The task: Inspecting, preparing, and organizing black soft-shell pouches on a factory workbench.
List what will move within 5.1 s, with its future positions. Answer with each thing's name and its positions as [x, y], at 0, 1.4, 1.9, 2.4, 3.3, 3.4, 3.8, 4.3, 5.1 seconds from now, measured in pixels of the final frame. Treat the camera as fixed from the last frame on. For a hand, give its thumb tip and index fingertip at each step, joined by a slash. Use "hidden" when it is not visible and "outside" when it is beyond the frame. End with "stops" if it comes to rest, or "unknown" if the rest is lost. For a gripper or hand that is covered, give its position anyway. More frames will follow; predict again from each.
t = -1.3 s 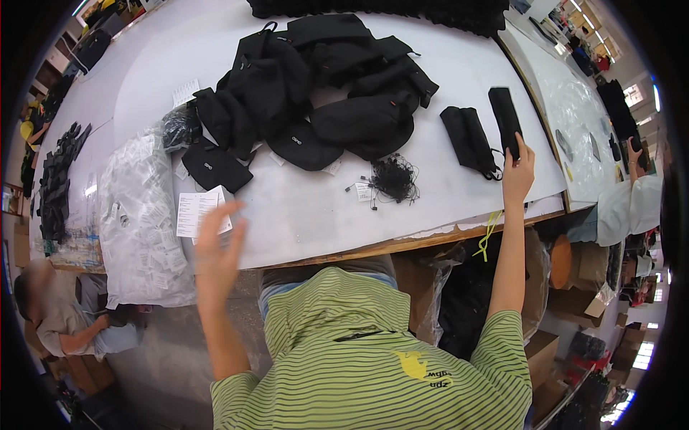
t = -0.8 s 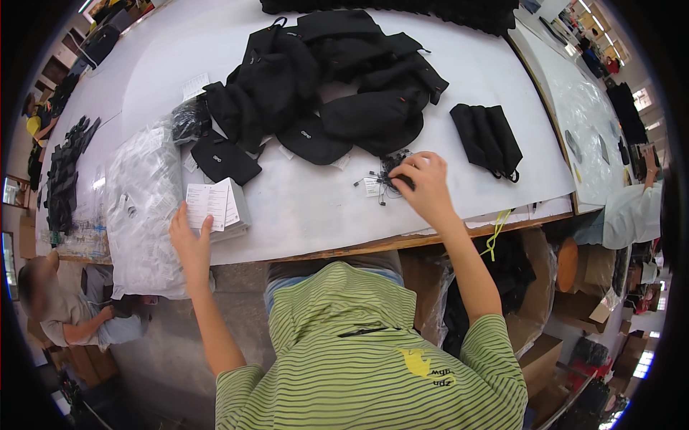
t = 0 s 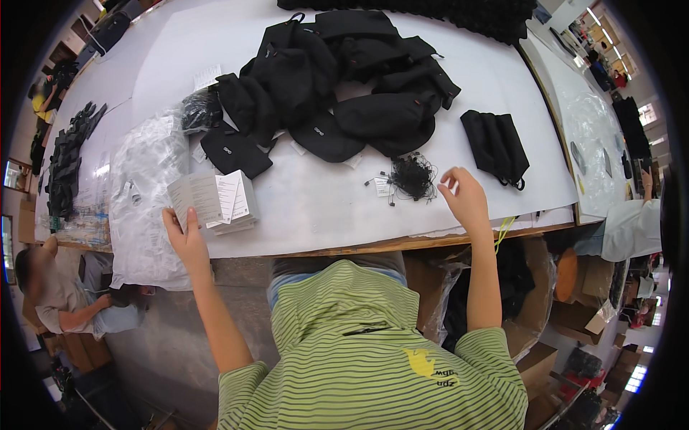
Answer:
black and white hang tags: [194, 198] [285, 212] [320, 228] [338, 237] [345, 267] [346, 266] [361, 233] [378, 241] [400, 261]
black tag string: [439, 185] [448, 152] [431, 162] [360, 219] [361, 243] [361, 241] [371, 230] [393, 227] [416, 238]
black soft-shell pouch: [235, 103] [235, 103] [235, 103] [235, 103] [235, 103] [235, 103] [235, 103] [256, 67] [364, 183]
left hand: [190, 207]/[186, 215] [305, 225]/[273, 195] [329, 230]/[324, 223] [346, 234]/[345, 221] [355, 244]/[357, 243] [355, 244]/[353, 241] [330, 163]/[318, 139] [259, 99]/[253, 90] [374, 246]/[386, 230]
right hand: [439, 191]/[443, 187] [469, 138]/[470, 134] [434, 158]/[431, 160] [363, 226]/[369, 225] [363, 245]/[369, 240] [362, 246]/[367, 238] [372, 236]/[374, 238] [392, 236]/[393, 238] [415, 250]/[418, 250]

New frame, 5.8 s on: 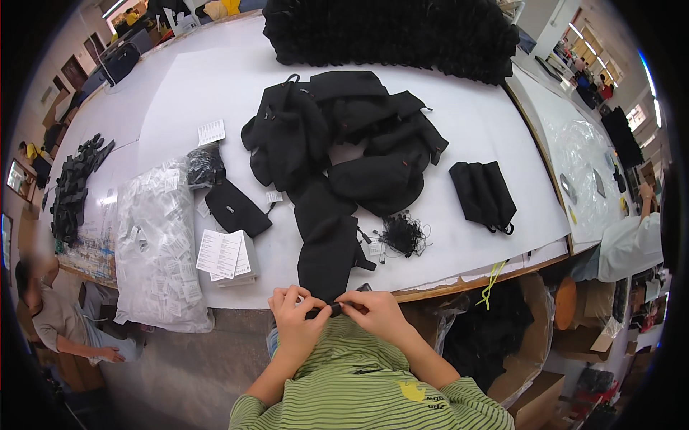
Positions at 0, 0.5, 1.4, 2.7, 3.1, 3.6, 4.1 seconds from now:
black and white hang tags: [363, 290] [354, 290] [332, 315] [346, 320] [347, 313] [344, 319] [343, 314]
black tag string: [338, 304] [335, 303] [324, 301] [338, 307] [341, 301] [337, 302] [336, 298]
black soft-shell pouch: [328, 259] [323, 254] [316, 258] stops
left hand: [327, 310]/[321, 306] [324, 307]/[320, 299] [316, 302]/[319, 300] [336, 312]/[333, 296] [331, 305]/[333, 296] [329, 305]/[328, 305] [328, 299]/[329, 301]

